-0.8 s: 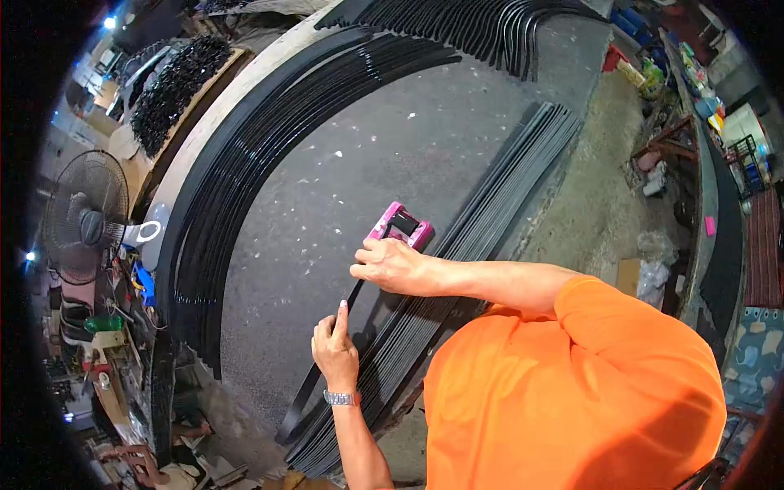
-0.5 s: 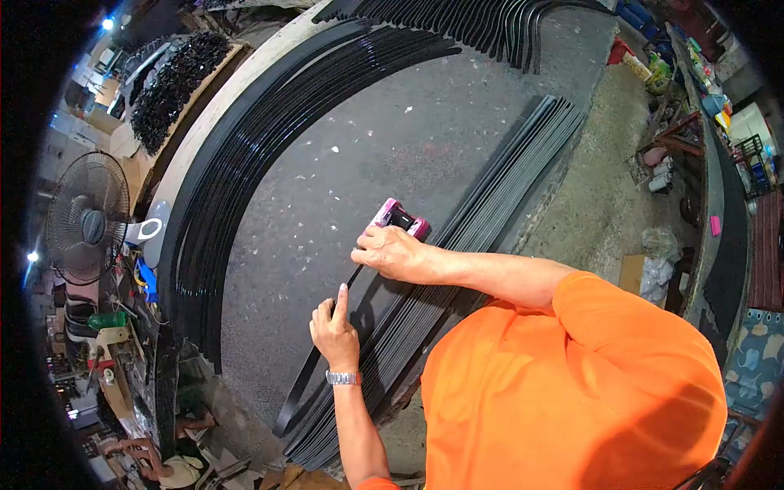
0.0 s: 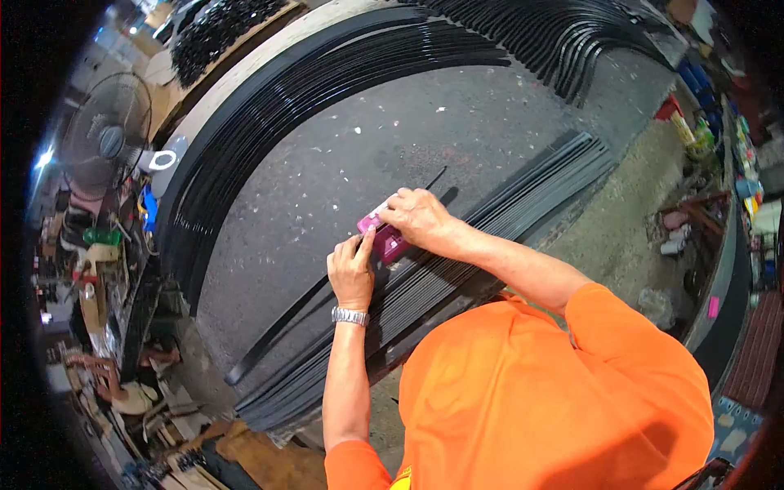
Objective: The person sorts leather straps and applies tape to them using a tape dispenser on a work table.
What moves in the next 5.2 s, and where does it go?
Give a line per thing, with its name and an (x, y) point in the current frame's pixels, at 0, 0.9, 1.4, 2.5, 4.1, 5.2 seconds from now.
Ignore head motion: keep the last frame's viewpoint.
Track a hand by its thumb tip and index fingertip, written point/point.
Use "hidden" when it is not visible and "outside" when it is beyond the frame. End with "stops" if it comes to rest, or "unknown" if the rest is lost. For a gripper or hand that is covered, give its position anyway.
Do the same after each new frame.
long black leather strap: (321, 285) (436, 190) (537, 168) (581, 177) hidden (357, 241)
left hand: (361, 252)/(372, 228) (379, 235)/(379, 218) (377, 232)/(373, 219) (394, 199)/(388, 197) unknown
right hand: (396, 224)/(390, 217) (598, 121)/(600, 118) (681, 143)/(684, 135) (748, 197)/(751, 194) unknown

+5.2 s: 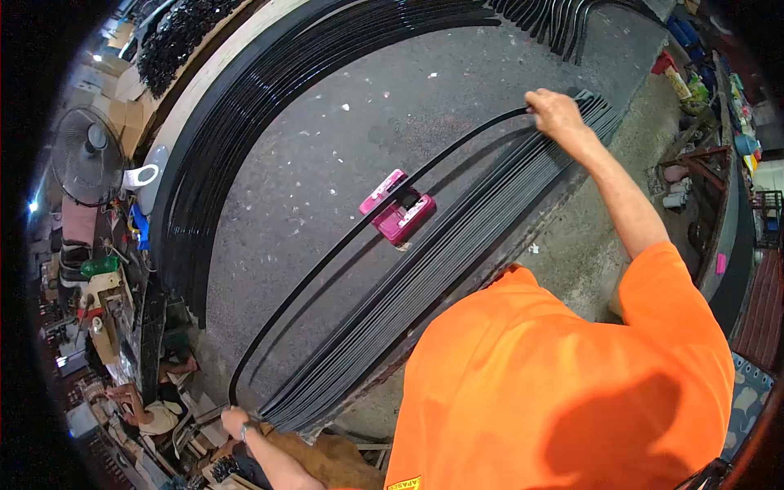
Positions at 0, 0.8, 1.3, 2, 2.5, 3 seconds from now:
long black leather strap: (361, 225) (519, 107) (603, 87) (584, 131) (342, 138) (326, 154)
left hand: (232, 406)/(231, 411) (317, 288)/(315, 286) (422, 178)/(422, 178) (260, 235)/(251, 226) (237, 364)/(239, 361) (251, 351)/(233, 351)
right hand: (532, 108)/(533, 103) (672, 96)/(674, 86) (733, 142)/(736, 145) (723, 112)/(726, 106) (539, 46)/(538, 44) (529, 96)/(531, 84)

